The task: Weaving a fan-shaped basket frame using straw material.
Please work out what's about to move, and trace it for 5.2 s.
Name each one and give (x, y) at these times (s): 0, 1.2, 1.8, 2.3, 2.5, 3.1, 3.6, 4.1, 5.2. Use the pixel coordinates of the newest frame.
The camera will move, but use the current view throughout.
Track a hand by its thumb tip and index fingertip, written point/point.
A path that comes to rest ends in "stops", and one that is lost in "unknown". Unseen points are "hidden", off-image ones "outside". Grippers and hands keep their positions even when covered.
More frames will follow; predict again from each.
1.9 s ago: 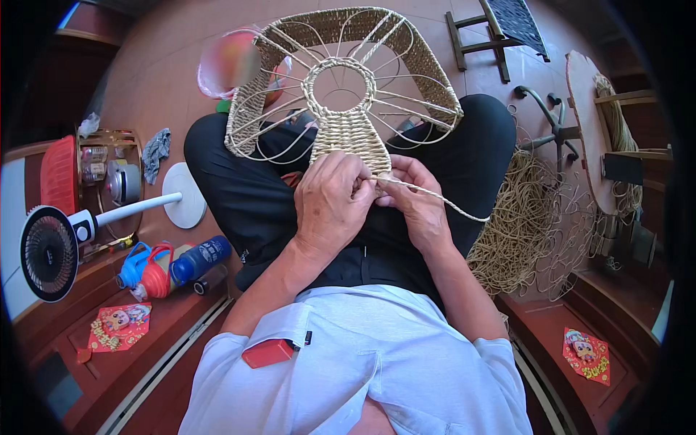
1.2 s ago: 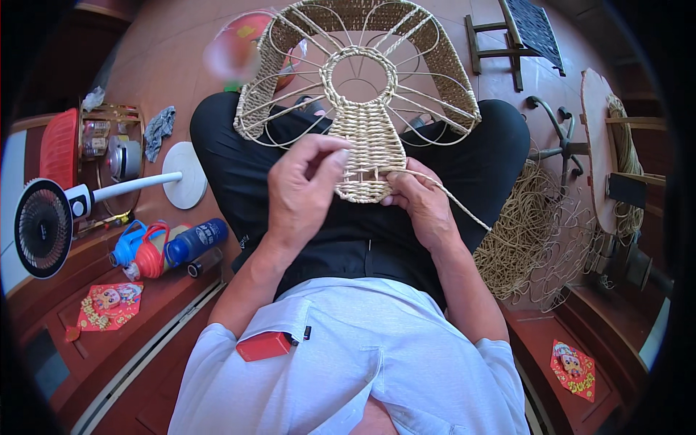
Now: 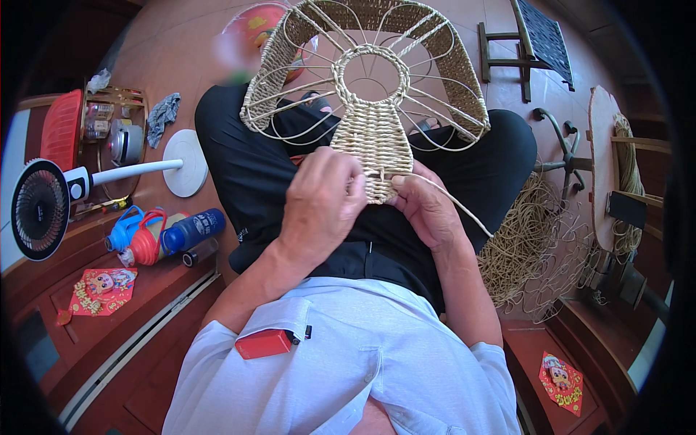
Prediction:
twisted straw cord: (446, 194) (330, 132) (437, 196) (441, 194) (441, 194) (443, 198) (441, 196) (440, 196) (308, 171)
left hand: (352, 177)/(350, 173) (301, 117)/(302, 110) (311, 170)/(314, 166) (342, 174)/(348, 161) (347, 175)/(351, 162) (358, 180)/(362, 151) (330, 180)/(342, 154) (328, 166)/(355, 139) (272, 155)/(283, 148)
right hand: (397, 176)/(385, 159) (369, 204)/(367, 178) (366, 207)/(366, 177) (372, 213)/(362, 176) (374, 211)/(364, 177) (366, 206)/(366, 183) (366, 204)/(369, 185) (366, 206)/(366, 185) (360, 205)/(364, 187)

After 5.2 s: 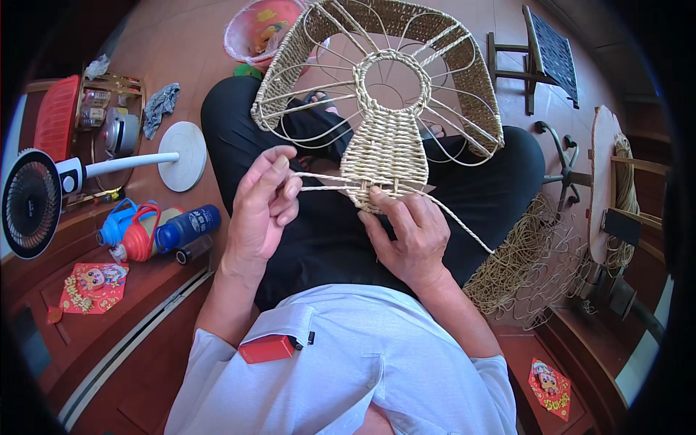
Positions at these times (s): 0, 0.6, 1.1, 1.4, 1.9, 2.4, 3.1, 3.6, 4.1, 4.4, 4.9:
twisted straw cord: (321, 177) (240, 189) (253, 176) (295, 179) (236, 190) (265, 188) (271, 198) (260, 219) stops
left hand: (285, 159)/(294, 150) (134, 180)/(137, 182) (324, 181)/(327, 167) (279, 177)/(275, 175) (114, 180)/(109, 171) (330, 188)/(329, 187) (355, 185)/(357, 183) (342, 184)/(357, 178) (348, 184)/(346, 160) (350, 187)/(353, 154) (350, 186)/(343, 156)
right hand: (371, 215)/(378, 197) (353, 203)/(357, 193) (350, 194)/(364, 198) (348, 197)/(360, 197) (352, 201)/(358, 199) (368, 221)/(365, 207) (394, 221)/(393, 210) (375, 211)/(371, 197) (375, 206)/(375, 195) (373, 199)/(373, 187) (361, 192)/(369, 183)

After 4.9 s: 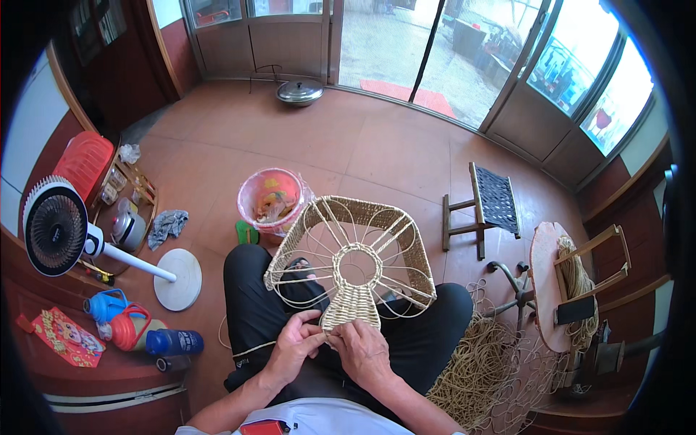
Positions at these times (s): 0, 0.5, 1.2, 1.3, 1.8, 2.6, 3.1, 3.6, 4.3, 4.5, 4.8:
twisted straw cord: (257, 347) (260, 345) (221, 318) (214, 320) (214, 335) (294, 327) (302, 333) (278, 334) stops
left hand: (325, 335)/(321, 314) (329, 343)/(326, 333) (116, 269)/(126, 278) (109, 271)/(116, 279) (89, 307)/(98, 310) (283, 324)/(281, 319) (290, 340)/(292, 331) (319, 334)/(333, 326) (322, 334)/(334, 329) (321, 332)/(336, 328) (318, 325)/(338, 324)

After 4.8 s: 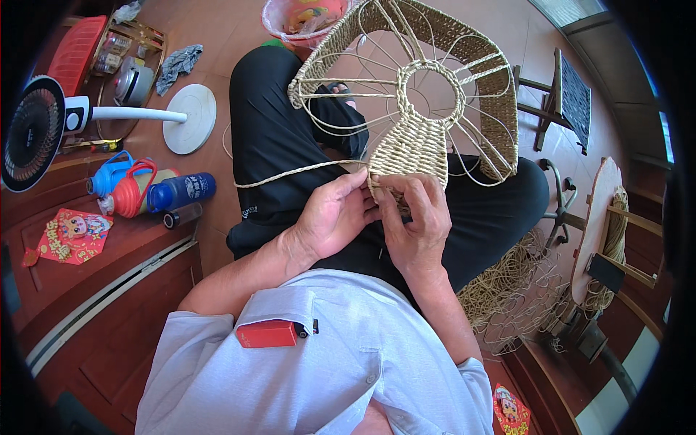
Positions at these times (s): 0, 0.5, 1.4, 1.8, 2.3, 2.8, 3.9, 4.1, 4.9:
twisted straw cord: (304, 169) (279, 177) (477, 178) (498, 182) (471, 227) (457, 260) (433, 269) (427, 272) (419, 276)
left hand: (358, 164)/(386, 167) (353, 181)/(355, 174) (387, 186)/(386, 181) (379, 196)/(390, 187) (384, 198)/(392, 186) (381, 193)/(383, 185) stops
right hand: (384, 193)/(390, 184) (380, 190)/(385, 182) (555, 194)/(562, 176) (430, 224)/(436, 204) (406, 194)/(404, 167) (403, 188)/(397, 171) (407, 194)/(395, 162) (396, 189)/(400, 163) (403, 186)/(417, 169)

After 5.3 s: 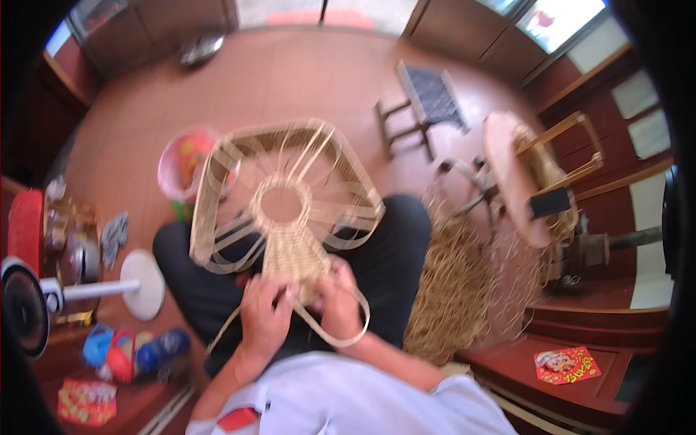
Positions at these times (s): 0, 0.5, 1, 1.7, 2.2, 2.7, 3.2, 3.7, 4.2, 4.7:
twisted straw cord: (346, 344) (284, 354) (289, 356) (300, 353) (364, 267) (430, 262) (458, 264) (373, 265) stops
left hand: (292, 289)/(291, 282) (268, 284)/(269, 282) (273, 290)/(271, 287) (280, 296)/(278, 289) (265, 296)/(260, 288) (337, 279)/(338, 274) (338, 277)/(333, 275) (307, 278)/(301, 277) (299, 280)/(295, 276) (306, 273)/(305, 269)
right hand: (316, 280)/(319, 260) (320, 279)/(313, 256) (318, 273)/(317, 260) (331, 275)/(323, 273) (425, 264)/(420, 253) (512, 247)/(517, 247) (563, 259)/(559, 261) (346, 287)/(344, 271) (320, 276)/(324, 250) (338, 276)/(333, 259)

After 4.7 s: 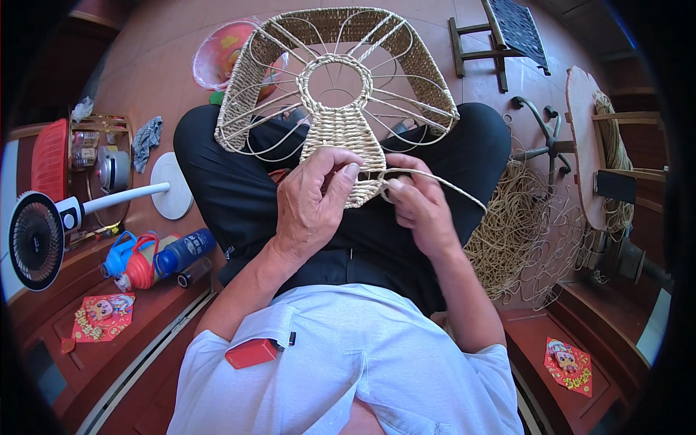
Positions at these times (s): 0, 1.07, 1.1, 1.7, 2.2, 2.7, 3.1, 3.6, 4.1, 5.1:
twisted straw cord: (440, 181) (438, 196) (432, 200) (429, 193) (432, 195) (434, 186) stops
left hand: (356, 171)/(356, 166) (364, 173)/(357, 172) (362, 174)/(355, 172) (347, 182)/(346, 174) (337, 172)/(341, 163) (328, 194)/(334, 183) (329, 193)/(335, 180) (338, 192)/(341, 181) (339, 191)/(344, 180) (326, 188)/(319, 183)
right hand: (393, 182)/(390, 161) (485, 255)/(483, 234) (464, 248)/(460, 227) (372, 172)/(381, 154) (370, 176)/(376, 153) (374, 176)/(374, 161) (374, 177)/(370, 162) (374, 178)/(367, 171) (371, 180)/(359, 177) (371, 177)/(360, 164)

